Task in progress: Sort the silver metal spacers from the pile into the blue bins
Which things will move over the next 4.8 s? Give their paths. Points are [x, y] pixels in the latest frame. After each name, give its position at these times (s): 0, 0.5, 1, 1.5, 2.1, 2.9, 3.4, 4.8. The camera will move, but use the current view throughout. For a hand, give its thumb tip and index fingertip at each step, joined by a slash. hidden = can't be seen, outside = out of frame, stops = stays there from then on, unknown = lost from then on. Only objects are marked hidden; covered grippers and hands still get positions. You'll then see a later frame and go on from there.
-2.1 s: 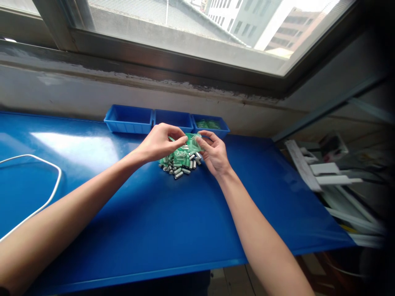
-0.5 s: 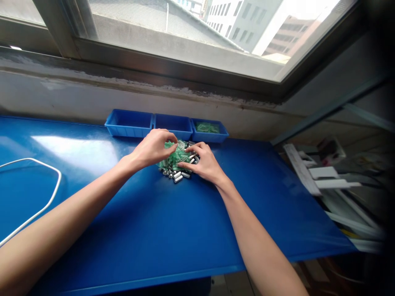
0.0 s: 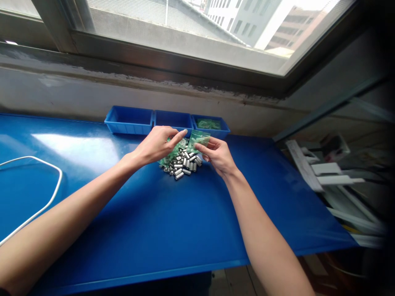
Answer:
small green plastic bag: [198, 141] [194, 136] [207, 123] stops
small green plastic bag: hidden hidden hidden [175, 148] [184, 145] [174, 146] [182, 139] [181, 142]
left hand: [186, 134]/[180, 145] [187, 138]/[183, 142] [177, 150]/[179, 139] [180, 137]/[183, 129] [181, 134]/[182, 129] [172, 145]/[174, 134] [185, 136]/[183, 128] [184, 137]/[184, 132]
right hand: [194, 146]/[196, 143] [197, 140]/[198, 142] [203, 136]/[204, 132] [199, 137]/[197, 137] [189, 144]/[192, 148] [191, 141]/[191, 141] [187, 147]/[189, 150] [196, 137]/[190, 140]

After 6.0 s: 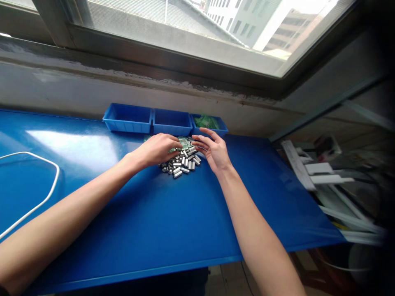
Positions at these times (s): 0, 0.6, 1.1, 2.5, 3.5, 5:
small green plastic bag: [183, 145] [183, 145] [188, 143] [208, 121] hidden hidden
small green plastic bag: hidden hidden hidden [166, 147] [192, 129] [207, 121]
small green plastic bag: hidden hidden hidden hidden [158, 144] [184, 141]
left hand: [180, 151]/[182, 150] [187, 138]/[184, 140] [192, 145]/[188, 139] [169, 149]/[170, 138] [182, 130]/[180, 128] [189, 138]/[187, 134]
right hand: [199, 136]/[200, 129] [193, 137]/[191, 136] [192, 140]/[191, 143] [191, 139]/[190, 138] [202, 133]/[203, 131] [192, 140]/[190, 139]

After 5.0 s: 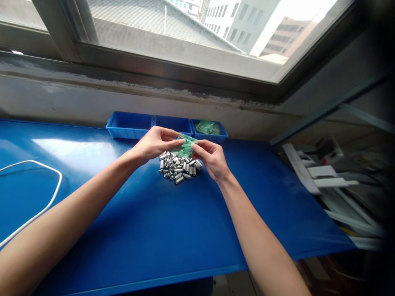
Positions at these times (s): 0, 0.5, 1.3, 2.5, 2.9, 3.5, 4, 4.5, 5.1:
small green plastic bag: [185, 146] [207, 126] [200, 127] stops
silver metal spacer: hidden hidden hidden hidden hidden [160, 154] [163, 146] [170, 139] hidden
left hand: [189, 144]/[188, 140] [187, 140]/[184, 139] [184, 146]/[183, 148] [165, 156]/[170, 146] [160, 158]/[166, 154] [159, 154]/[158, 154] [164, 150]/[160, 146] [166, 152]/[162, 142] [161, 157]/[168, 156]
right hand: [192, 146]/[191, 145] [216, 124]/[213, 121] [200, 133]/[196, 127] [184, 147]/[183, 146] [181, 150]/[180, 146] [188, 143]/[186, 143] [171, 149]/[170, 143] [170, 139]/[174, 140] [177, 129]/[175, 129]

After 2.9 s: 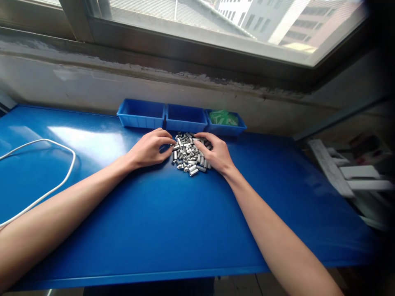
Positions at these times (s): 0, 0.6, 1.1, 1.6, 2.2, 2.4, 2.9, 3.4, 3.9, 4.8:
silver metal spacer: hidden [172, 145] [178, 137] [185, 129] hidden hidden hidden hidden hidden hidden
silver metal spacer: hidden hidden hidden hidden hidden hidden [172, 146] [178, 135] [190, 118] hidden
left hand: [173, 149]/[178, 146] [172, 146]/[170, 145] [178, 141]/[174, 136] [180, 143]/[176, 132] [174, 149]/[181, 148] [173, 147]/[177, 145] [173, 149]/[178, 146] [180, 137]/[176, 128] [177, 151]/[178, 146] [179, 140]/[175, 125]
right hand: [195, 142]/[194, 138] [204, 135]/[200, 135] [186, 139]/[185, 133] [186, 128]/[188, 131] [193, 119]/[190, 119] [197, 129]/[195, 128] [202, 132]/[199, 130] [189, 134]/[187, 129] [191, 115]/[193, 118] [191, 133]/[191, 128]

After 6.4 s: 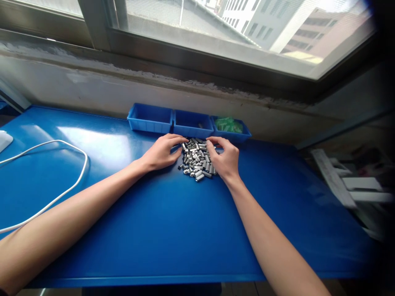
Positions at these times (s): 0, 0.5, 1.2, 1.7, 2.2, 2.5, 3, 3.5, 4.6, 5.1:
short silver metal spacer: hidden hidden [184, 136] [173, 128] [163, 122] [158, 118] stops
left hand: [182, 148]/[189, 142] [179, 147]/[186, 144] [185, 135]/[183, 135] [168, 120]/[166, 123] [180, 126]/[180, 128] [175, 141]/[188, 143] [176, 141]/[180, 143] [183, 147]/[190, 147] [180, 143]/[192, 148] [178, 143]/[182, 145]
right hand: [208, 142]/[205, 141] [204, 143]/[202, 142] [198, 150]/[194, 149] [196, 152]/[192, 152] [200, 147]/[197, 149] [203, 146]/[199, 148] [201, 147]/[198, 149] [201, 147]/[197, 149] stops

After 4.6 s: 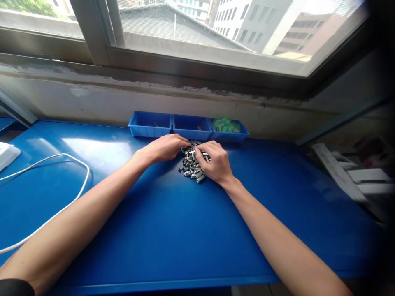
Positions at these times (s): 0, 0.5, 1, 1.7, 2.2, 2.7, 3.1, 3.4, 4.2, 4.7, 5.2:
silver metal spacer: hidden hidden hidden hidden hidden [182, 150] [180, 150] [180, 147] [190, 131] [191, 127] [191, 127]
left hand: [179, 146]/[191, 151] [177, 147]/[181, 148] [183, 147]/[187, 146] [179, 139]/[184, 139] [179, 152]/[183, 153] [181, 151]/[182, 148] [178, 150]/[182, 151] [179, 147]/[182, 146] [189, 138]/[182, 133] [181, 172]/[180, 166] [177, 160]/[179, 163]
right hand: [196, 149]/[194, 152] [196, 149]/[194, 152] [196, 150]/[193, 153] [196, 150]/[192, 153] [195, 151]/[193, 153] [197, 150]/[193, 151] [195, 150]/[192, 152] [196, 150]/[193, 152] [193, 126]/[195, 128] [200, 131]/[198, 127] [201, 150]/[197, 148]

